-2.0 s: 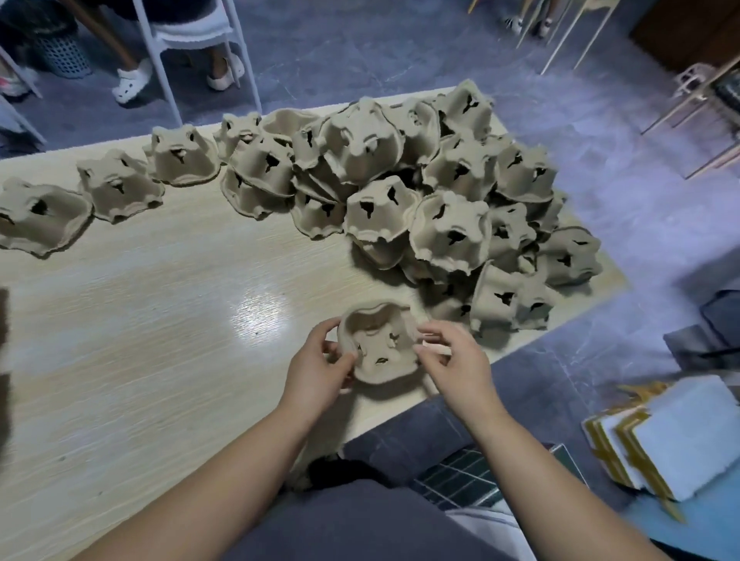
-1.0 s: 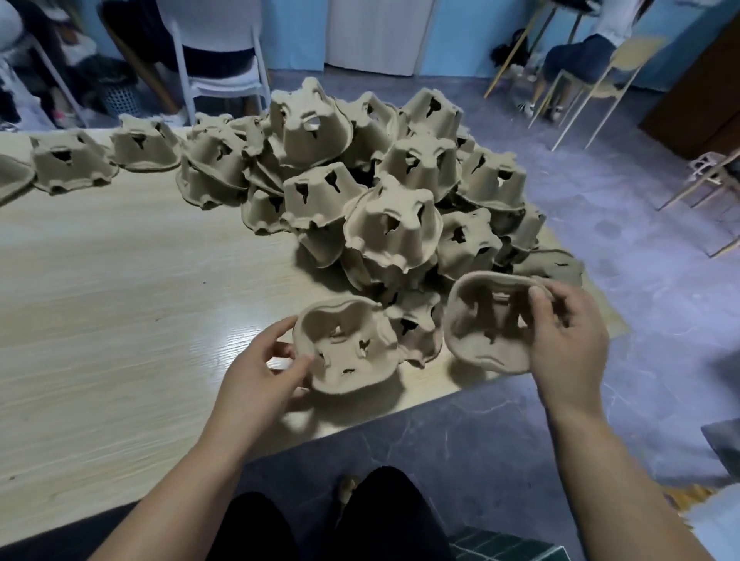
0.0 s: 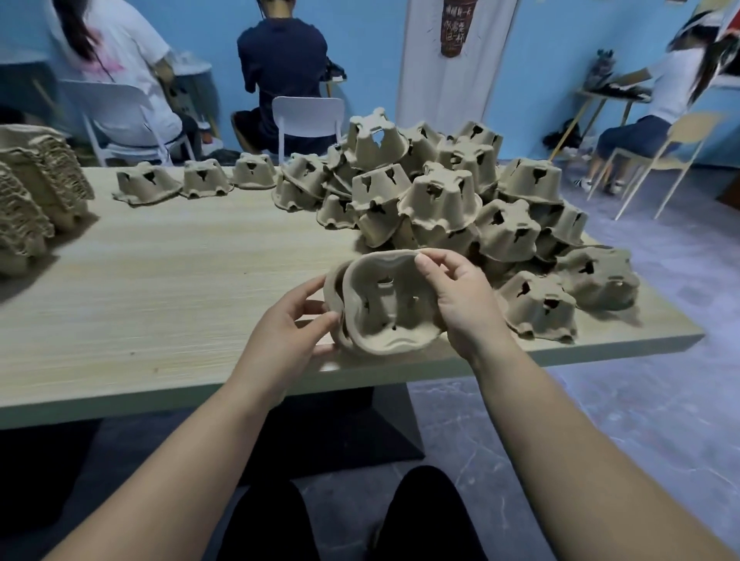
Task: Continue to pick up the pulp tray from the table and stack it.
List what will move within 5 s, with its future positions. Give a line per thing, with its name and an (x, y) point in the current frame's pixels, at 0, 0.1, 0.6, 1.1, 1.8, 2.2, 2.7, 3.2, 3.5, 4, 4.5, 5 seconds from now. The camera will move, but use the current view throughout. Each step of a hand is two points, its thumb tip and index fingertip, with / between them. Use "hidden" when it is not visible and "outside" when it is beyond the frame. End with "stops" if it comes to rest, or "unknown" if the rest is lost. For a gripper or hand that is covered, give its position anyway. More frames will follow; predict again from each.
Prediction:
stack of pulp cup trays: (336, 303) (335, 304) (373, 315) (378, 307) (363, 293) (373, 291) (361, 292) (362, 295) (355, 297) (365, 295) (358, 296) (389, 307)
brown pulp cup tray: (393, 302) (392, 302) (380, 312) (380, 307) (365, 293) (375, 290) (363, 291) (364, 295) (357, 297) (367, 295) hidden hidden
brown pulp cup tray: (455, 284) (455, 284) (455, 284) (455, 284) (443, 289) (446, 295) (448, 292) (438, 294) (444, 285) (451, 280) (408, 294) (392, 306)
left hand: (338, 315)/(341, 273) (337, 313)/(340, 272) (351, 323)/(335, 273) (352, 318)/(335, 267) (338, 302)/(319, 256) (349, 296)/(333, 251) (335, 296)/(319, 252) (336, 298)/(322, 254) (329, 298)/(311, 256) (342, 301)/(327, 257) (341, 284)/(358, 262) (364, 318)/(362, 265)
right hand: (416, 257)/(413, 254) (415, 257)/(411, 253) (411, 275)/(401, 257) (418, 287)/(417, 264) (460, 296)/(465, 278) (454, 286)/(469, 285) (469, 281)/(476, 280) (432, 325)/(455, 271) (477, 293)/(471, 289) (493, 264)/(494, 285) (441, 271)/(448, 286) (420, 291)/(428, 277)

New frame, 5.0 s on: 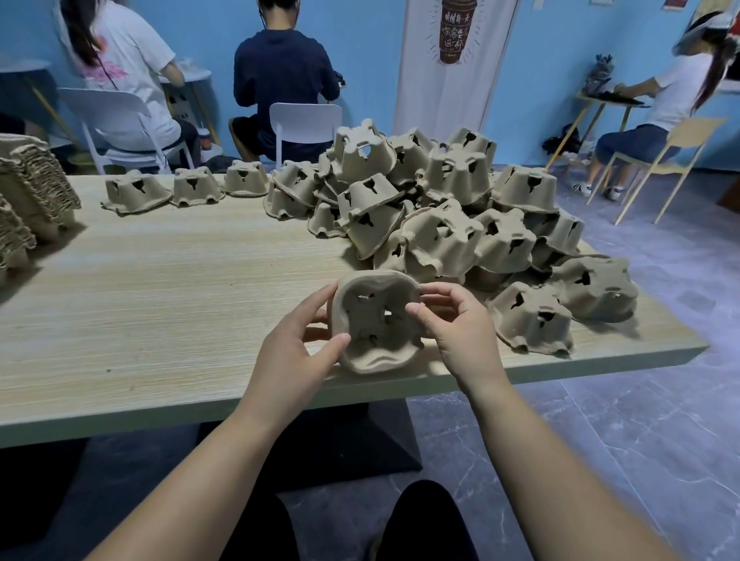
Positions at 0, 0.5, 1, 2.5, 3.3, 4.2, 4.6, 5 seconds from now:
stack of pulp cup trays: (375, 322) (372, 309) (363, 310) (364, 305) (337, 307) (373, 314) (365, 312) (353, 314)
brown pulp cup tray: (377, 322) (374, 308) (364, 309) hidden hidden hidden hidden hidden
brown pulp cup tray: (442, 238) (437, 238) (488, 239) (368, 303) (338, 306) (376, 313) (368, 312) (357, 315)
brown pulp cup tray: hidden hidden (427, 257) (427, 257) (410, 260) (441, 286) (449, 295) (425, 292)
left hand: (347, 334)/(344, 279) (344, 319)/(338, 272) (336, 319)/(327, 271) (338, 315)/(327, 276) (307, 310)/(299, 271) (339, 313)/(334, 276) (331, 312)/(325, 274) (324, 311)/(323, 277)
right hand: (407, 305)/(415, 290) (420, 279)/(451, 211) (468, 266)/(505, 227) (409, 300)/(426, 289) (401, 277)/(424, 236) (450, 286)/(459, 265) (483, 287)/(478, 287) (464, 292)/(459, 291)

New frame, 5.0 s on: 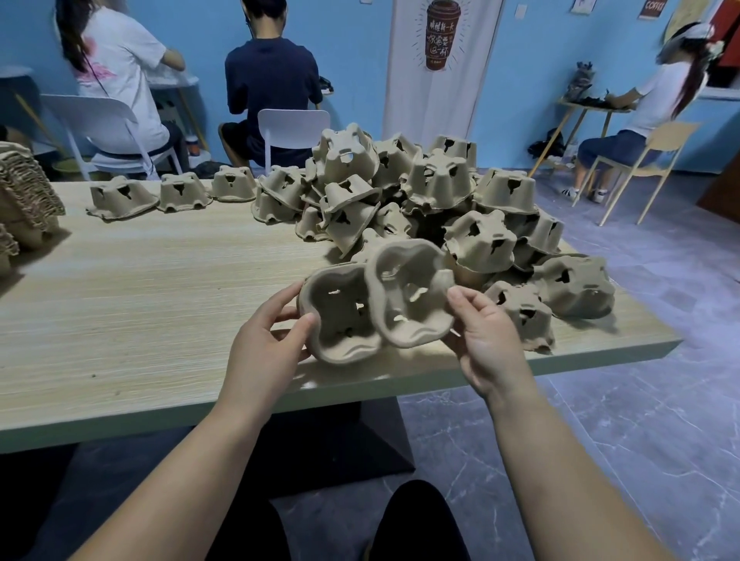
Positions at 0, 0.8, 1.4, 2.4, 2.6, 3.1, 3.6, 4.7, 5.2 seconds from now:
stack of pulp cup trays: (339, 313) (357, 313) (369, 314) (356, 312) (351, 313) (329, 314) (347, 314) (308, 303) (334, 308)
brown pulp cup tray: (409, 291) (361, 312) (371, 314) (358, 312) (352, 313) (330, 314) hidden hidden hidden
brown pulp cup tray: (521, 315) (521, 315) (498, 315) (440, 316) (469, 307) (392, 305) (351, 314) (307, 299) (334, 306)
brown pulp cup tray: (370, 245) (370, 245) (370, 245) (370, 245) (370, 245) (370, 245) (370, 245) (393, 269) (395, 293)
left hand: (310, 312)/(308, 278) (332, 328)/(318, 282) (339, 326)/(328, 280) (323, 322)/(313, 277) (317, 323)/(310, 279) (306, 306)/(312, 273) (336, 327)/(312, 276) (279, 311)/(262, 273) (306, 316)/(293, 278)
right hand: (447, 291)/(442, 290) (429, 303)/(435, 294) (490, 305)/(516, 285) (469, 305)/(472, 301) (510, 294)/(513, 293) (413, 261)/(413, 256) (385, 272)/(375, 257) (400, 275)/(415, 252) (408, 286)/(422, 253)

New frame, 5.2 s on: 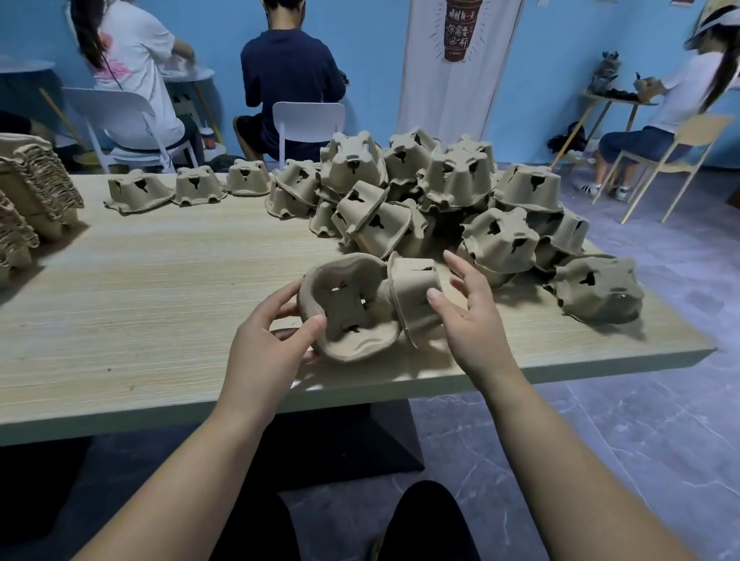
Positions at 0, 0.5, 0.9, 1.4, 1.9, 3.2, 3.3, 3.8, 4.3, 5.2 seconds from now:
stack of pulp cup trays: (348, 308) (350, 308) (352, 307) (349, 307) (352, 303) (378, 295) (385, 294) (381, 294) (361, 297) (307, 301)
brown pulp cup tray: (414, 296) (441, 305) (449, 320) (450, 336) (475, 316) (382, 295) (390, 293) (386, 293) (365, 297) (309, 301)
brown pulp cup tray: (499, 239) (499, 239) (499, 239) (499, 239) (499, 239) (499, 239) (498, 238) (503, 236) (479, 282) (385, 296)
left hand: (320, 315)/(307, 276) (318, 317)/(303, 277) (322, 314)/(308, 274) (318, 316)/(303, 276) (321, 308)/(310, 270) (350, 303)/(337, 264) (357, 300)/(344, 261) (352, 302)/(337, 265) (332, 306)/(315, 266) (285, 311)/(266, 268)
right hand: (426, 286)/(440, 253) (448, 283)/(451, 280) (474, 293)/(479, 284) (478, 324)/(479, 300) (506, 300)/(505, 296) (459, 266)/(482, 247) (476, 263)/(519, 229) (488, 264)/(518, 220) (492, 249)/(504, 243) (407, 252)/(400, 259)

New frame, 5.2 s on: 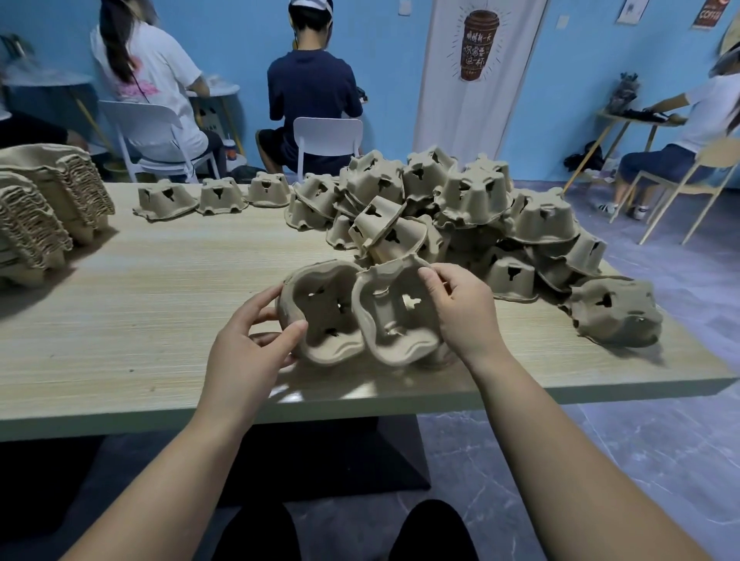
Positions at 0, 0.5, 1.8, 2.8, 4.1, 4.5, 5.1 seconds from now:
stack of pulp cup trays: (324, 312) (318, 312) (333, 308) (370, 304) (358, 301) (359, 300) (338, 304)
brown pulp cup tray: (399, 310) (398, 290) (337, 308) (372, 304) (361, 301) (361, 300) (341, 304)
brown pulp cup tray: (437, 356) (437, 356) (424, 331) (454, 307) (462, 323) (470, 294) (399, 282)
left hand: (302, 321)/(286, 279) (294, 322)/(277, 280) (316, 325)/(292, 278) (347, 319)/(329, 276) (335, 315)/(315, 270) (339, 313)/(319, 271) (337, 317)/(322, 266)
right hand: (423, 268)/(415, 274) (436, 271)/(438, 273) (409, 331)/(435, 290) (469, 282)/(464, 292) (461, 277)/(463, 285) (499, 301)/(511, 274) (429, 283)/(432, 284)

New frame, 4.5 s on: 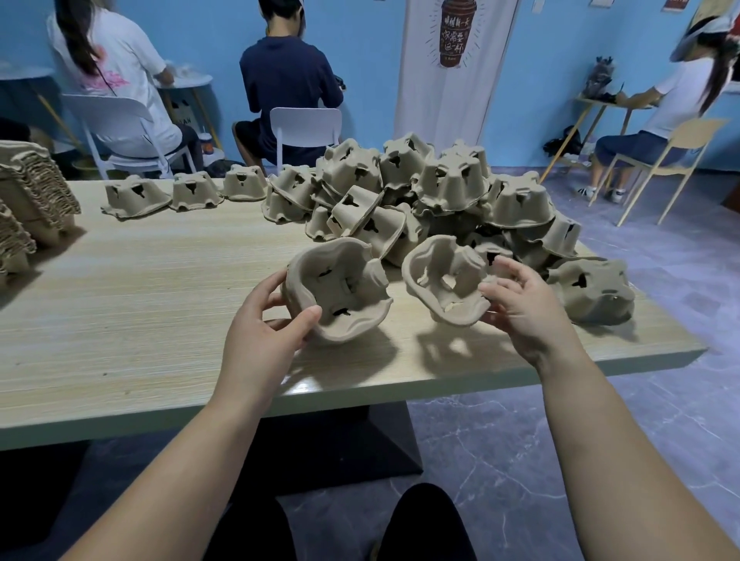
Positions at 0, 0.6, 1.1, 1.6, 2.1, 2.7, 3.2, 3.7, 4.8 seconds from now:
stack of pulp cup trays: (336, 290) (316, 295) (329, 291) (317, 278) (308, 268) (309, 286) (312, 290) (305, 284) (283, 276)
brown pulp cup tray: (339, 290) (318, 295) hidden hidden hidden hidden hidden hidden hidden
brown pulp cup tray: (449, 280) (375, 271) (332, 289) (319, 276) (309, 262) (312, 284) (313, 290) (306, 283) hidden
brown pulp cup tray: (380, 230) (380, 230) (380, 230) (380, 230) (379, 230) (403, 297) (406, 307) (424, 272) (279, 267)
left hand: (317, 305)/(294, 263) (315, 309)/(297, 258) (325, 311)/(294, 258) (299, 296)/(272, 246) (292, 283)/(267, 237) (285, 301)/(262, 251) (292, 303)/(267, 255) (284, 299)/(254, 249) (270, 295)/(238, 244)
right hand: (478, 286)/(489, 258) (406, 270)/(410, 271) (371, 282)/(375, 268) (368, 264)/(364, 246) (381, 241)/(386, 243) (428, 308)/(419, 289) (402, 285)/(402, 254) (429, 255)/(427, 243) (346, 214)/(358, 219)

